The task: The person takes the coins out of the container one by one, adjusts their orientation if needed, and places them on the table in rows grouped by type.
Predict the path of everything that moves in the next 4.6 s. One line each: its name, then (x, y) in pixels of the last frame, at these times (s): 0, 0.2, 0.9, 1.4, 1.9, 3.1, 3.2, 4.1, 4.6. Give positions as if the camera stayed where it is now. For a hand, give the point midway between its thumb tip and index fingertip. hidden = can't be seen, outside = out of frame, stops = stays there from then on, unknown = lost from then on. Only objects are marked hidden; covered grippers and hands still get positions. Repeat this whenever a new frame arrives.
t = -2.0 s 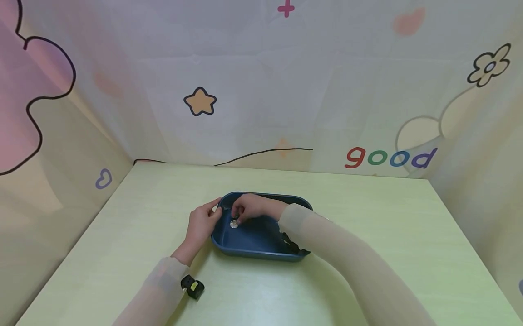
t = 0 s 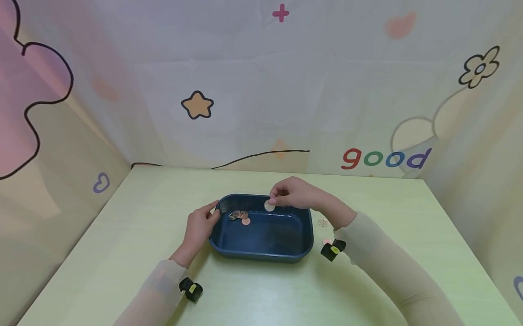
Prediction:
silver coin: (269, 206) (283, 205) (329, 215) (341, 219) stops
right hand: (274, 201) (287, 201) (327, 212) (340, 216) (342, 218) (341, 219) (341, 219) (342, 211) (333, 184)

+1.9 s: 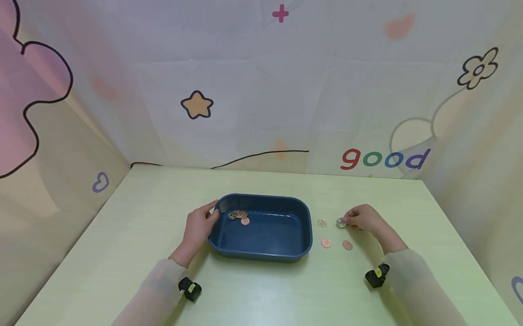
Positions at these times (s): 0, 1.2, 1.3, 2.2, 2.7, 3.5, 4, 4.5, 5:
right hand: (341, 218) (340, 219) (340, 219) (341, 211) (332, 184) (272, 187) (247, 200) (239, 208) (236, 212)

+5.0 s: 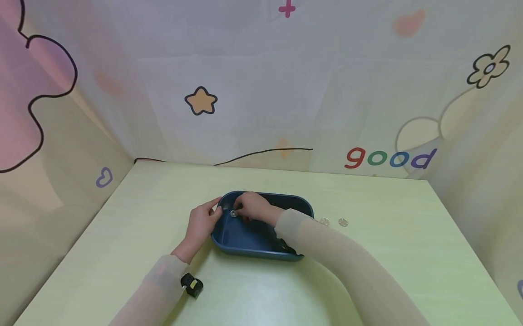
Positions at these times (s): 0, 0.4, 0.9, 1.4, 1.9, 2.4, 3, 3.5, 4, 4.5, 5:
pale gold coin: (234, 214) (235, 216) (235, 209) (246, 200) (279, 201) (313, 204) (353, 215) (365, 222) stops
right hand: (239, 210) (241, 211) (240, 203) (251, 195) (282, 197) (314, 200) (350, 210) (362, 216) (367, 216) stops

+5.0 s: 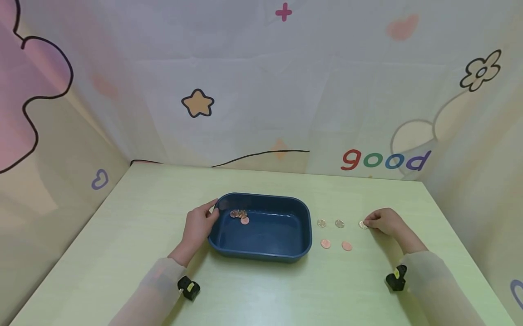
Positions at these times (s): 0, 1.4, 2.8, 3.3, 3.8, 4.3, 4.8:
right hand: (362, 219) (345, 186) (252, 199) (241, 205) (238, 209) stops

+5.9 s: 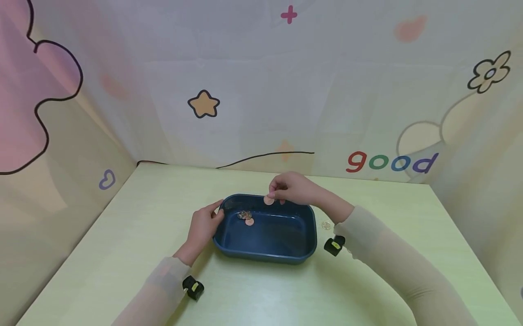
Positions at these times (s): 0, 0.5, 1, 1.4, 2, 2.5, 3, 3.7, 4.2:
copper coin: (269, 199) (303, 216) (332, 228) (355, 239) (372, 247) stops
right hand: (273, 195) (306, 211) (331, 223) (350, 235) (368, 240) (374, 242) (373, 241) (373, 242) (373, 229)

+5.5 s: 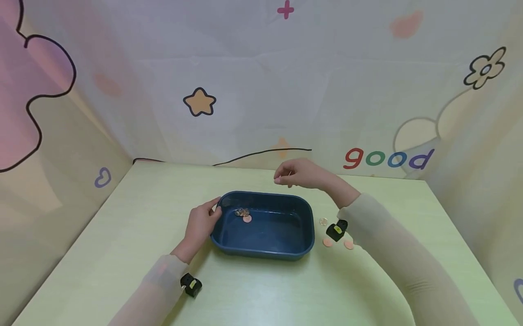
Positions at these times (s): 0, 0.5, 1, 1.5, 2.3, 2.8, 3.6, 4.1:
shiny silver coin: (239, 212) (239, 212) (239, 212) (239, 212) (235, 216) (234, 220) (236, 206) (252, 195)
right hand: (277, 181) (252, 194) (246, 202) (243, 210) (240, 212) (242, 213) (243, 201) (258, 191)

